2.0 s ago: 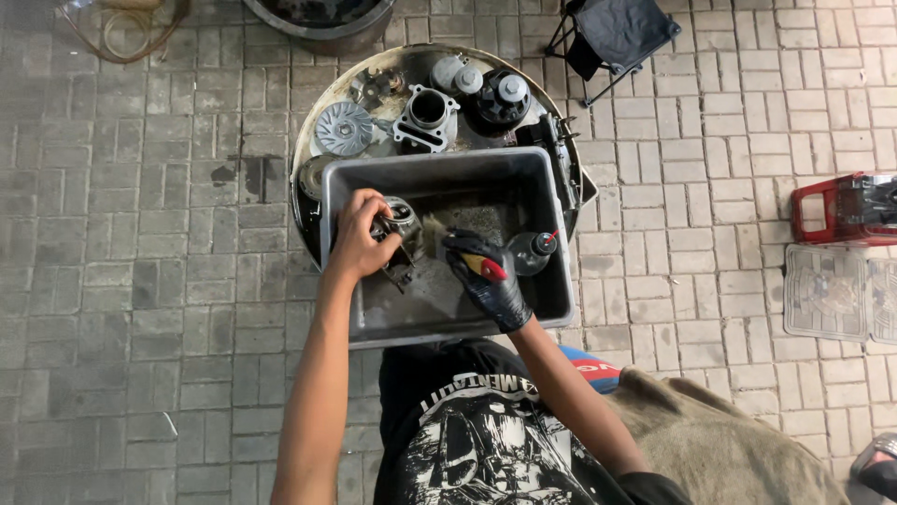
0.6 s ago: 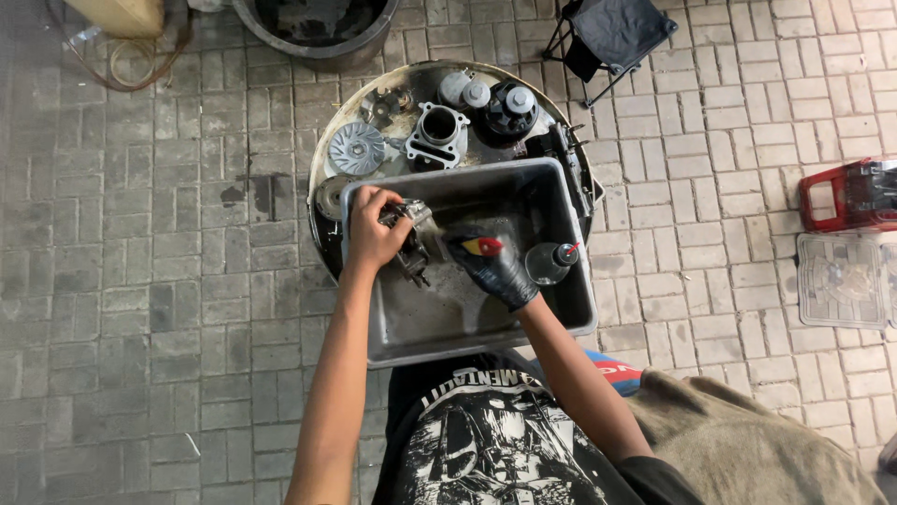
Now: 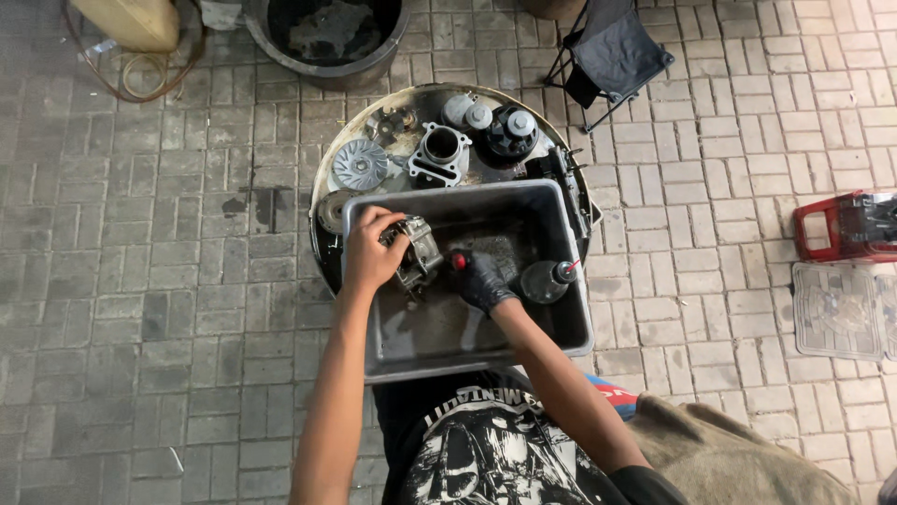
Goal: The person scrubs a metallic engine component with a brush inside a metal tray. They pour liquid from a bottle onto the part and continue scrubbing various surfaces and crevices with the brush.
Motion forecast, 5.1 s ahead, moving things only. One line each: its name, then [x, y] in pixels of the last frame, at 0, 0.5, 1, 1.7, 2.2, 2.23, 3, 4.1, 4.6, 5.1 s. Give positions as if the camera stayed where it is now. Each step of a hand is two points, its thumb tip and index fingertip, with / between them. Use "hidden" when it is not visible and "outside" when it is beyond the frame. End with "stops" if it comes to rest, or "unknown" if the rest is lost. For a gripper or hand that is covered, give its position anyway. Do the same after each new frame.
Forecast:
brush with red and yellow handle: [454, 261] [462, 253] [458, 246] [472, 256] [453, 294] [456, 290] [468, 236] [480, 242] [463, 249] [468, 242]
left hand: [404, 237]/[404, 220] [410, 233]/[416, 219] [406, 227]/[412, 220] [403, 222]/[402, 215] [400, 219]/[401, 214] [400, 219]/[401, 214] [397, 218]/[400, 212] [396, 216]/[398, 213] [396, 214]/[398, 212] [392, 224]/[393, 213]
right hand: [441, 272]/[442, 260] [430, 261]/[433, 245] [445, 247]/[450, 235] [482, 253]/[463, 242] [433, 293]/[437, 281] [437, 292]/[441, 279] [460, 230]/[466, 218] [462, 234]/[473, 227] [441, 248]/[442, 244] [451, 234]/[452, 229]

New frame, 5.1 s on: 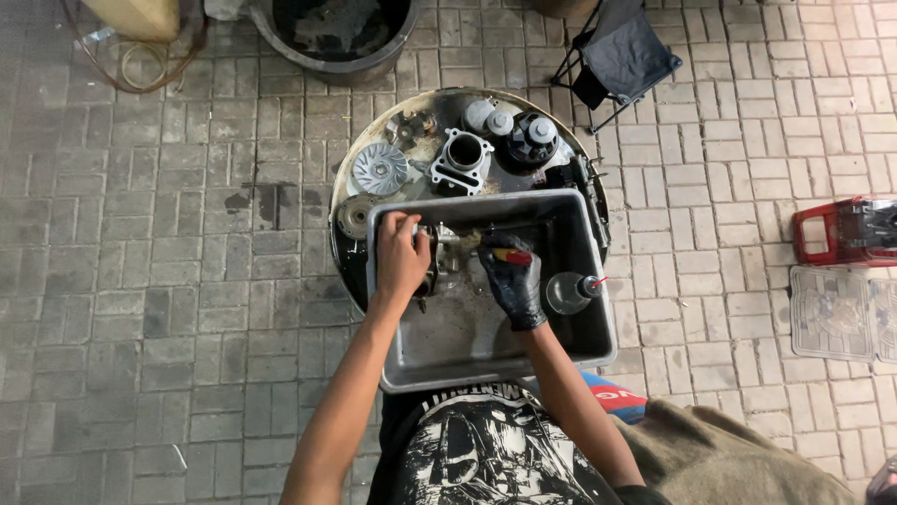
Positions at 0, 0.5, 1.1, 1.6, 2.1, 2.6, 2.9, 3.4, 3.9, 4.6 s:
brush with red and yellow handle: [499, 252] [485, 258] [482, 232] [473, 218] [473, 230] [463, 267] [464, 270] [459, 269] [467, 267] [465, 259]
left hand: [420, 232]/[419, 220] [421, 228]/[412, 214] [410, 237]/[419, 214] [426, 251]/[430, 219] [416, 228]/[432, 218] [410, 220]/[431, 220] [413, 221]/[435, 222] stops
right hand: [482, 245]/[483, 239] [461, 255]/[472, 250] [466, 231]/[466, 225] [462, 212]/[462, 203] [454, 227]/[457, 222] [434, 259]/[440, 250] [435, 264]/[440, 249] [432, 265]/[441, 249] [440, 257]/[444, 252] [448, 257]/[448, 242]

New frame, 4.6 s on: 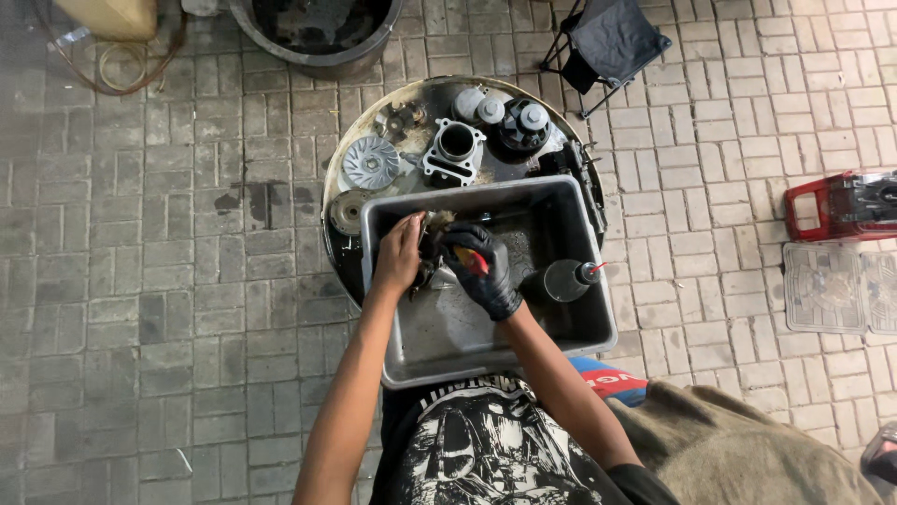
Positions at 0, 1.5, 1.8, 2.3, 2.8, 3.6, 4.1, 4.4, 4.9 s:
brush with red and yellow handle: [462, 251] [518, 215] [512, 215] [473, 240] [486, 225] [462, 253] [469, 233] [461, 243] [469, 260]
left hand: [413, 218]/[427, 213] [437, 239]/[428, 216] [430, 230]/[427, 212] stops
right hand: [445, 250]/[444, 234] [510, 205]/[518, 201] [498, 207]/[506, 202] [454, 243]/[456, 231] [463, 223]/[463, 213] [442, 259]/[449, 255] [447, 229]/[448, 224] [434, 236]/[439, 243] [442, 265]/[442, 254]

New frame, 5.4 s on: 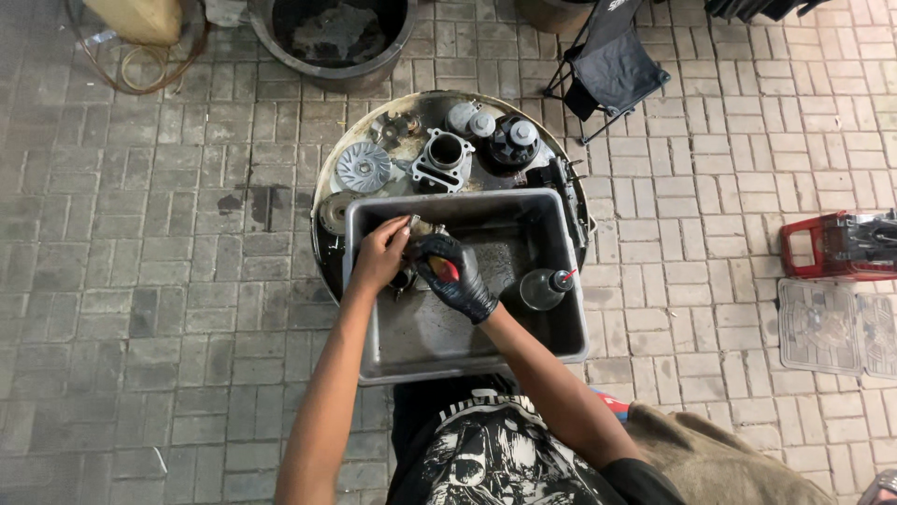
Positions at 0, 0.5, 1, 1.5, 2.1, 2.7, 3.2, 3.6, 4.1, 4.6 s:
brush with red and yellow handle: [439, 262] [469, 253] [483, 234] [444, 213] [454, 245] [506, 256] [469, 260] [440, 253] [457, 246] [444, 243]
left hand: [407, 229]/[411, 218] [406, 228]/[410, 216] [405, 229]/[412, 217] [423, 242]/[412, 224] [417, 220]/[418, 228] [429, 235]/[401, 226] [405, 236]/[397, 216] [402, 225]/[401, 216] stops
right hand: [410, 259]/[410, 252] [451, 247]/[452, 238] [468, 226]/[475, 223] [431, 207]/[428, 205] [439, 239]/[435, 234] [482, 250]/[482, 244] [453, 250]/[451, 251] [410, 248]/[412, 249] [445, 241]/[441, 242] [424, 254]/[439, 261]

